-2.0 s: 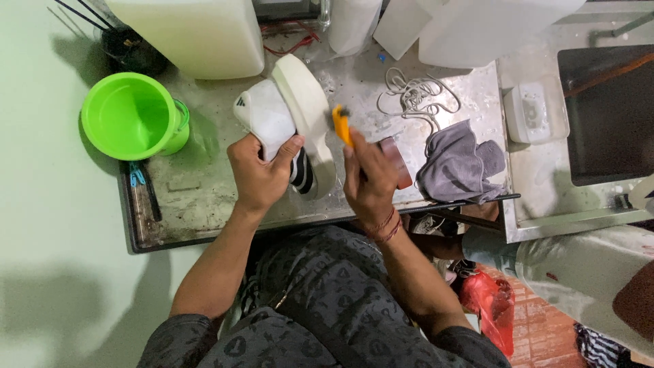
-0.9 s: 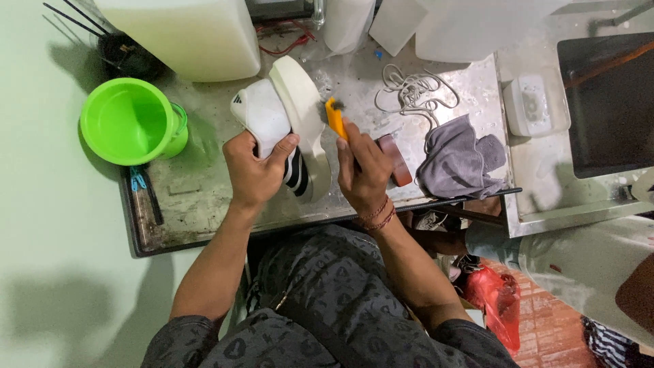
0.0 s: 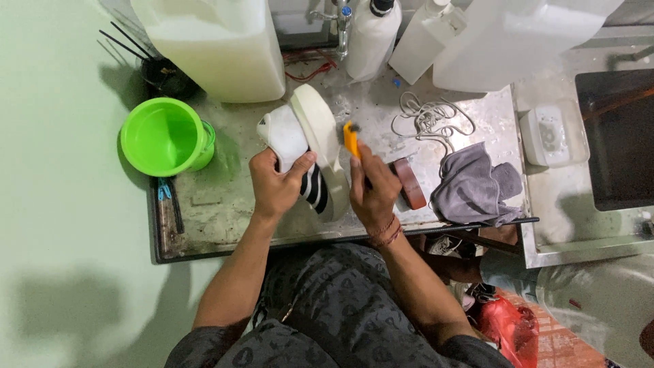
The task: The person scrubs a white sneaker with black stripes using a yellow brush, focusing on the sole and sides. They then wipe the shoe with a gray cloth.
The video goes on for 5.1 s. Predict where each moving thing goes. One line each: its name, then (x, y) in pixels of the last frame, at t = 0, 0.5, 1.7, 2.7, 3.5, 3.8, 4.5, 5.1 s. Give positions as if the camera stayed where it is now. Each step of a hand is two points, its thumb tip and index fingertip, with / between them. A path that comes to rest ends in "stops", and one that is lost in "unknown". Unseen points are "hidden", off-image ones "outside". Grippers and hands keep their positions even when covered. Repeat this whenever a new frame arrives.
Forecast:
white sneaker with black stripes: (306, 143) (301, 132) (302, 141) (295, 136) (299, 129) (298, 131) (306, 131) (306, 131)
yellow brush: (353, 143) (347, 154) (347, 143) (343, 141) (350, 160) (350, 159) (354, 159) (354, 147)
left hand: (306, 156)/(300, 159) (304, 145)/(296, 146) (305, 156)/(296, 156) (300, 152)/(294, 147) (305, 147)/(299, 145) (302, 150)/(295, 144) (308, 151)/(298, 157) (308, 146)/(301, 147)
right hand: (355, 158)/(355, 143) (350, 166)/(349, 153) (351, 158)/(350, 144) (348, 155)/(347, 139) (353, 168)/(353, 156) (352, 167)/(352, 157) (356, 167)/(356, 157) (353, 157)/(354, 147)

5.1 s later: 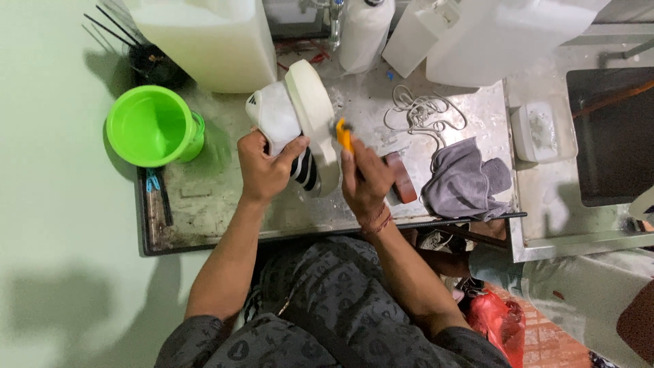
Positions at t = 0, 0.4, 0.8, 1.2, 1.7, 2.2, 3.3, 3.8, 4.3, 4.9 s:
white sneaker with black stripes: (297, 122) (304, 123) (303, 122) (303, 111) (318, 133) (297, 120) (301, 116) (300, 112) (309, 124) (311, 152)
yellow brush: (345, 139) (351, 144) (349, 148) (348, 146) (365, 121) (346, 149) (351, 131) (353, 144) (364, 165) (357, 200)
left hand: (299, 138)/(293, 138) (303, 138)/(297, 137) (303, 135)/(295, 138) (307, 130)/(295, 141) (320, 143)/(307, 158) (298, 134)/(291, 133) (303, 140)/(296, 139) (301, 138)/(292, 136) (312, 150)/(306, 144) (307, 159)/(305, 169)
right hand: (345, 149)/(346, 140) (350, 153)/(352, 143) (348, 156)/(350, 145) (350, 154)/(351, 145) (367, 137)/(370, 123) (349, 159)/(351, 148) (348, 142)/(350, 131) (354, 153)/(356, 142) (361, 171)/(363, 160) (361, 210)/(363, 196)

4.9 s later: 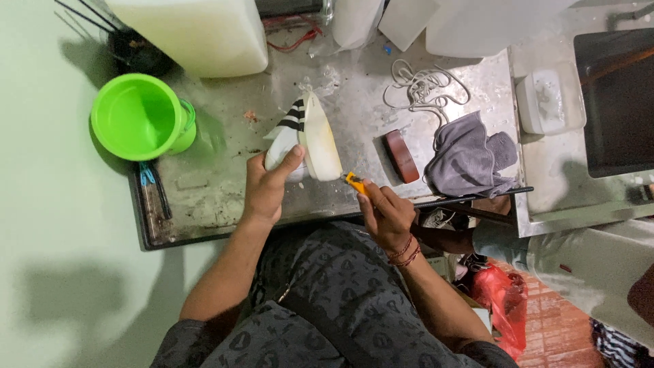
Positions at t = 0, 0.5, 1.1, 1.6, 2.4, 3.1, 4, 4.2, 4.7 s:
white sneaker with black stripes: (307, 138) (312, 109) (308, 86) (306, 92) (320, 95) (321, 97) (308, 90) (319, 103) (321, 115)
yellow brush: (358, 185) (368, 178) (368, 174) (367, 170) (381, 180) (381, 165) (372, 165) (374, 150) (381, 110)
left hand: (302, 145)/(301, 156) (334, 161)/(324, 160) (336, 151)/(326, 153) (337, 164)/(325, 160) (345, 183)/(325, 180) (339, 179)/(322, 186) (330, 177)/(315, 181) (341, 185)/(325, 190) (347, 201)/(317, 211)
right hand: (362, 195)/(363, 181) (372, 186)/(372, 174) (371, 186)/(371, 174) (370, 181)/(369, 171) (381, 191)/(378, 179) (381, 179)/(380, 165) (368, 179)/(368, 164) (378, 166)/(376, 152) (383, 125)/(381, 111)

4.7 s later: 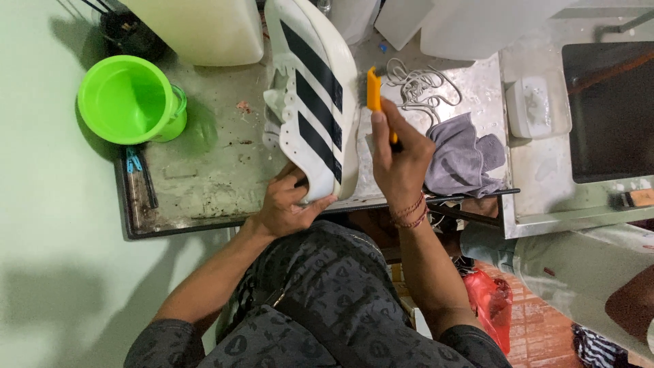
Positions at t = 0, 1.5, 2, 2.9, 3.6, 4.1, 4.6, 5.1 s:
white sneaker with black stripes: (315, 102) (305, 123) (304, 120) (305, 121) (304, 123) (306, 121) (303, 124) (300, 130)
yellow brush: (375, 98) (333, 122) (338, 130) (329, 96) (322, 82) (327, 87) (334, 102) (345, 105)
left hand: (337, 190)/(307, 199) (312, 161)/(305, 178) (317, 156)/(308, 173) (314, 162)/(300, 179) (312, 160)/(306, 177) (313, 162)/(306, 176) (310, 164)/(304, 179) (284, 133)/(296, 136)
right hand: (376, 112)/(374, 99) (341, 146)/(335, 125) (344, 154)/(339, 137) (339, 115)/(332, 103) (334, 96)/(324, 88) (339, 104)/(334, 107) (350, 117)/(338, 106) (353, 117)/(349, 113)

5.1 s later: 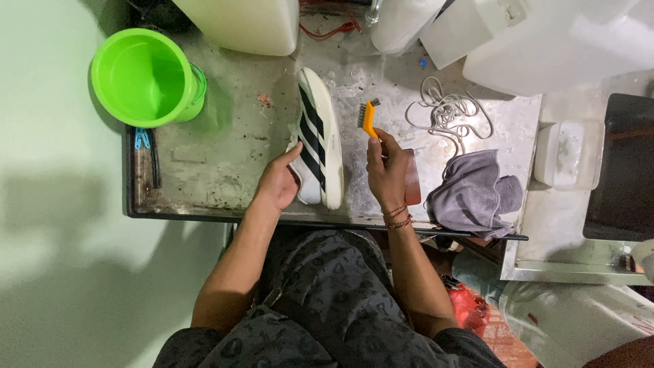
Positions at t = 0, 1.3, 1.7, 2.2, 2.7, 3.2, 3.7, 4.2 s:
white sneaker with black stripes: (318, 139) (327, 126) (316, 133) (313, 135) (322, 133) (331, 138) (339, 146) (348, 147)
yellow brush: (369, 124) (379, 171) (369, 175) (362, 173) (363, 156) (379, 171) (379, 155) (389, 161)
left hand: (300, 140)/(312, 143) (341, 166)/(334, 146) (336, 171)/(323, 143) (326, 168)/(319, 147) (334, 175)/(326, 148) (347, 178)/(341, 154) (354, 181)/(347, 159) (361, 183)/(353, 166)
right hand: (375, 139)/(372, 131) (386, 191)/(385, 174) (376, 187)/(375, 174) (366, 181)/(367, 176) (369, 162)/(369, 157) (386, 179)/(382, 175) (391, 162)/(381, 157) (402, 173)/(394, 166)

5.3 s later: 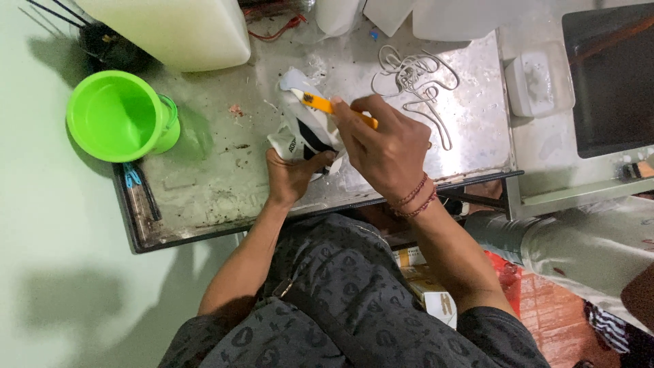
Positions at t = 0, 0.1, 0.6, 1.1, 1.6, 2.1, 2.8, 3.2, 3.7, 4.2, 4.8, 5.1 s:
white sneaker with black stripes: (309, 123) (306, 121) (306, 123) (297, 122) (293, 125) (301, 131) (265, 117) (277, 109) (299, 118) (320, 112) (309, 128) (306, 125)
yellow brush: (327, 106) (343, 122) (324, 112) (335, 126) (338, 140) (316, 116) (404, 146) (398, 143) (407, 145) (374, 144) (376, 156) (460, 131)
left hand: (331, 158)/(317, 137) (328, 160)/(314, 138) (329, 162)/(310, 133) (320, 163)/(313, 141) (323, 158)/(310, 137) (339, 159)/(322, 136) (252, 153)/(240, 115) (256, 133)/(256, 99) (274, 107)/(291, 99) (286, 99)/(319, 95) (338, 192)/(324, 185) (333, 189)/(320, 181)
right hand: (344, 113)/(340, 123) (360, 129)/(353, 136) (341, 116)/(331, 118) (347, 134)/(342, 137) (347, 145)/(341, 143) (331, 118)/(320, 124) (409, 152)/(399, 150) (403, 149)/(390, 152) (411, 144)/(393, 162) (340, 161)/(360, 156) (352, 174)/(367, 168) (438, 138)/(451, 145)

